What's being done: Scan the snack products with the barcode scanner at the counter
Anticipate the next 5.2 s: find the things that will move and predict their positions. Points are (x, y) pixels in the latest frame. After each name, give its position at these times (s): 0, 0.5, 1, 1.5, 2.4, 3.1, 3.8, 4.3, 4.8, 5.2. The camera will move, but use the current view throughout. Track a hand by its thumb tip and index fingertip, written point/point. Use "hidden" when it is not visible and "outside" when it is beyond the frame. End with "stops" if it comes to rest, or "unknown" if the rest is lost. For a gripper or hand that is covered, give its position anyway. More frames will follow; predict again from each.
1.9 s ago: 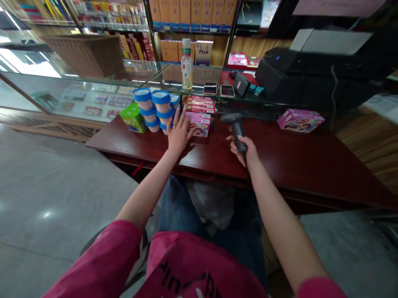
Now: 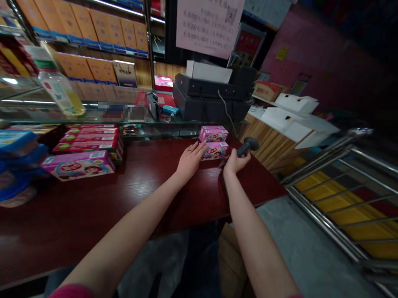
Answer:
black handheld barcode scanner: (246, 147) (251, 146) (244, 141) (172, 159) (141, 191) (141, 191) (229, 162) (257, 153) (251, 150) (210, 149)
pink snack box: (214, 151) (216, 140) stops
pink snack box: (81, 166) (81, 166) (81, 166) (84, 168) (110, 173) (105, 172) (193, 168) (222, 146) stops
left hand: (199, 156)/(209, 146) (207, 144)/(215, 136) (190, 152)/(197, 136) (89, 172)/(82, 148) (82, 188)/(94, 172) (74, 187)/(87, 169) (175, 173)/(185, 160) (212, 149)/(218, 142) (206, 158)/(211, 140) (113, 159)/(109, 135)
right hand: (235, 146)/(248, 146) (235, 145)/(247, 140) (232, 145)/(243, 141) (169, 172)/(173, 167) (147, 204)/(144, 203) (143, 211)/(144, 201) unknown

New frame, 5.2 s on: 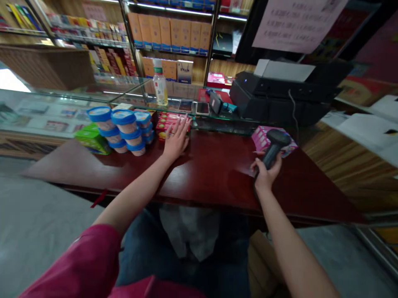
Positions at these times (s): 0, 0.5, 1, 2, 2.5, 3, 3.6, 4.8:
black handheld barcode scanner: (274, 147) (216, 145) (221, 160) (337, 171) (335, 173) (337, 169) (212, 140) (232, 148)
red snack box: (172, 132) (184, 138) (192, 141) (265, 164) (288, 153) stops
red snack box: (169, 123) (169, 123) (169, 123) (169, 123) (169, 123) (169, 123) (180, 131) (191, 137)
left hand: (188, 139)/(190, 121) (171, 142)/(179, 131) (179, 145)/(187, 138) (247, 164)/(257, 156) (273, 155)/(287, 148) (234, 144)/(241, 128) (174, 136)/(179, 123) (184, 139)/(187, 133)
right hand: (255, 159)/(269, 151) (214, 159)/(212, 155) (217, 178)/(221, 175) (320, 167)/(326, 170) (320, 169)/(325, 173) (309, 170)/(327, 171) (206, 149)/(210, 148) (223, 157)/(228, 154)

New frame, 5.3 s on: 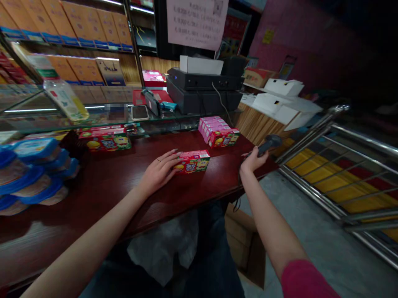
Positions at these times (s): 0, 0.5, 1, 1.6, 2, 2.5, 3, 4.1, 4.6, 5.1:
black handheld barcode scanner: (267, 146) (270, 146) (268, 145) (252, 142) (170, 140) (146, 143) (153, 143) (163, 142) (251, 145) (267, 153)
red snack box: (192, 162) (234, 146) (231, 141) stops
red snack box: (104, 141) (104, 141) (104, 141) (104, 141) (109, 141) (121, 140) (127, 139) (129, 142) (197, 160) (239, 151)
left hand: (177, 170)/(183, 161) (223, 150)/(230, 143) (222, 148)/(231, 139) (186, 145)/(187, 129) (106, 150)/(91, 130) (111, 150)/(115, 138) (110, 148)/(120, 140) (114, 150)/(120, 143) (183, 165)/(188, 155) (230, 156)/(235, 149)
right hand: (258, 145)/(263, 145) (263, 146)/(263, 146) (263, 145)/(261, 145) (236, 150)/(249, 145) (161, 153)/(172, 140) (145, 157)/(149, 150) (148, 152)/(157, 152) (158, 152)/(166, 153) (240, 151)/(249, 148) (258, 153)/(265, 153)

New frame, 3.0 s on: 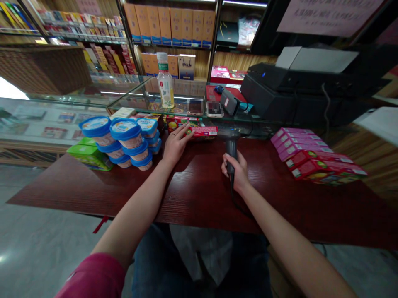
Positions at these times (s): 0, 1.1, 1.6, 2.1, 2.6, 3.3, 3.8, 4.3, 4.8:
black handheld barcode scanner: (231, 145) (243, 147) (396, 196) outside outside (270, 151) (226, 141) (225, 143) (233, 144)
red snack box: (200, 132) (202, 136) (275, 180) (353, 194) (347, 185) (341, 184) stops
red snack box: (181, 123) (181, 123) (181, 123) (181, 123) (181, 123) (181, 123) (182, 125) (181, 125) (192, 129)
left hand: (186, 137)/(195, 131) (191, 141)/(196, 135) (257, 180)/(269, 171) (333, 194)/(347, 188) (332, 189)/(348, 182) (197, 140)/(202, 123) (180, 136)/(178, 117) (179, 131)/(168, 118) (187, 135)/(180, 129)
right hand: (225, 154)/(229, 154) (236, 157)/(240, 160) (363, 196)/(379, 196) (397, 211)/outside (382, 205)/outside (253, 162)/(266, 150) (220, 156)/(223, 147) (220, 155)/(223, 147) (226, 150)/(229, 145)

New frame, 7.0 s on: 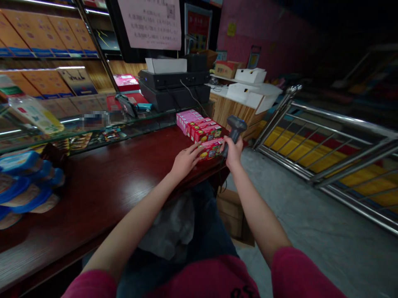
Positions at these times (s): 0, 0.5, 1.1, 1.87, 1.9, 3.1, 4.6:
black handheld barcode scanner: (234, 132) (236, 135) (182, 139) (118, 166) (119, 166) (139, 150) (137, 150)
red snack box: (211, 150) (214, 139) stops
snack cup with blue lid: outside outside outside outside outside (113, 152) (111, 149)
left hand: (199, 158)/(205, 147) (204, 145)/(210, 135) (150, 152)/(147, 135) outside outside (113, 149)/(109, 146) (109, 149)/(101, 142)
right hand: (224, 135)/(229, 132) (226, 139)/(231, 136) (174, 146)/(180, 141) (111, 174)/(116, 168) (111, 173)/(117, 168) (132, 152)/(134, 151) (130, 157)/(132, 153)

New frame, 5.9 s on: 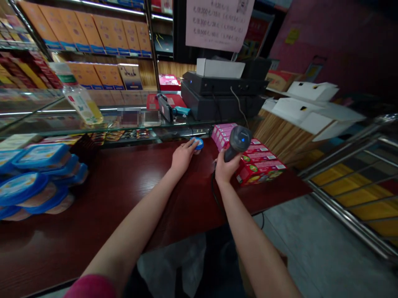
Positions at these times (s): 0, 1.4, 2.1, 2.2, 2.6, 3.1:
black handheld barcode scanner: (236, 145) (179, 160) (161, 171) (165, 168) stops
snack cup with blue lid: (197, 146) (207, 137) stops
snack cup with blue lid: (26, 190) (26, 190) (23, 191) (30, 186) (135, 152) (144, 155)
left hand: (194, 151)/(200, 142) (114, 178)/(122, 154) (35, 198)/(18, 192) (42, 197)/(29, 190) (133, 152)/(128, 149) (141, 156)/(138, 150)
right hand: (223, 149)/(232, 147) (171, 167)/(176, 158) (151, 175)/(158, 169) (157, 173)/(162, 166) (162, 172)/(160, 168) (161, 171)/(160, 170)

